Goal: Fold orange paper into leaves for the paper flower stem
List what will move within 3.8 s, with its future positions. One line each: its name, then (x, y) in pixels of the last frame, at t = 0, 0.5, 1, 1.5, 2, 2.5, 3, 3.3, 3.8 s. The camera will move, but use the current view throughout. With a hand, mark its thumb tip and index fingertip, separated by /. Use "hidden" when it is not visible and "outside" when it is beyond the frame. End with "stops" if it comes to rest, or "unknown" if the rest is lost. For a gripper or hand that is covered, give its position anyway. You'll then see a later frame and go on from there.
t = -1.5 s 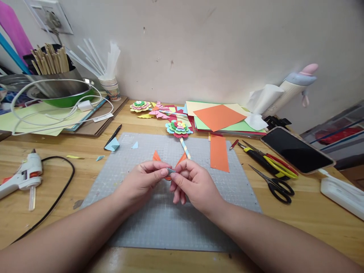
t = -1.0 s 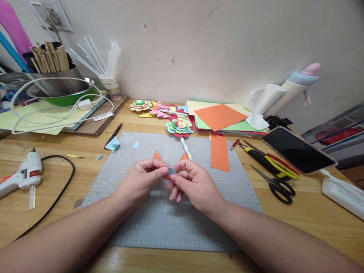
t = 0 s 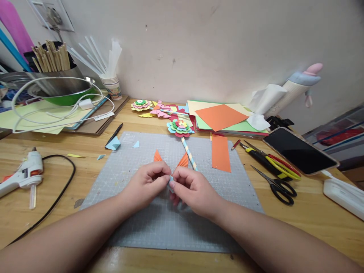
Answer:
small light blue paper piece: (171, 180) (171, 188) (181, 171) (173, 186) (169, 177) (173, 190) (176, 179) (170, 176) (172, 180)
left hand: (172, 177)/(169, 185) (170, 184)/(168, 190) (165, 174)/(163, 179) (168, 185)/(167, 192) (165, 172)/(164, 180) (167, 189)/(163, 195) (172, 184)/(180, 172) (169, 179)/(175, 174) (172, 175)/(167, 180)
right hand: (170, 183)/(175, 189) (169, 186)/(174, 196) (182, 169)/(183, 179) (176, 185)/(177, 190) (178, 177)/(179, 181) (176, 192)/(182, 201) (177, 174)/(181, 181) (171, 175)/(174, 179) (174, 179)/(176, 183)

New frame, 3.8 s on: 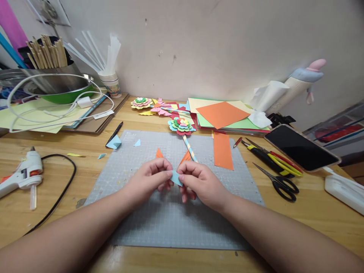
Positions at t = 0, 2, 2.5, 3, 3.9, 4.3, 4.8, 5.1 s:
small light blue paper piece: (176, 178) (199, 146) (197, 149) (195, 149) stops
white hot glue gun: (26, 173) (26, 173) (28, 168) (30, 165) (148, 184) stops
right hand: (178, 177)/(180, 182) (201, 146)/(200, 155) (200, 149)/(199, 157) (198, 149)/(197, 158) stops

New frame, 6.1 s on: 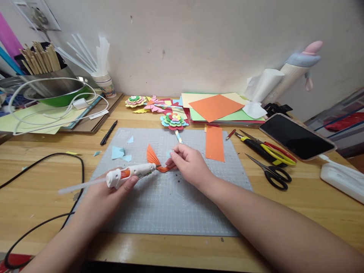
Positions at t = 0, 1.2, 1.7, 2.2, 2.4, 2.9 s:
small light blue paper piece: (169, 154) (170, 153) (173, 149) (146, 190) (152, 176) (155, 172)
white hot glue gun: (130, 174) (136, 176) (108, 159) (129, 152) (137, 155) (151, 161)
left hand: (137, 178)/(133, 187) (143, 179)/(140, 187) (113, 164)/(126, 168) (130, 174)/(127, 150) (126, 173)/(129, 150) (127, 179)/(119, 151)
right hand: (171, 154)/(171, 160) (173, 151)/(174, 157) (175, 148)/(175, 154) (149, 186)/(151, 191) (156, 174)/(158, 180) (157, 170)/(159, 175)

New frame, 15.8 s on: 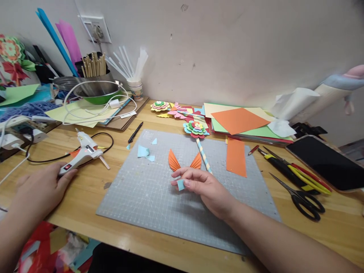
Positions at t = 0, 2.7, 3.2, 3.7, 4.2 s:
small light blue paper piece: (181, 184) (183, 175) (188, 185) (186, 173) (187, 170)
white hot glue gun: (84, 152) (95, 144) stops
right hand: (184, 181)/(185, 188) (185, 174)/(188, 180) (191, 183)/(192, 187) (191, 173)/(190, 176) (189, 170)/(193, 174)

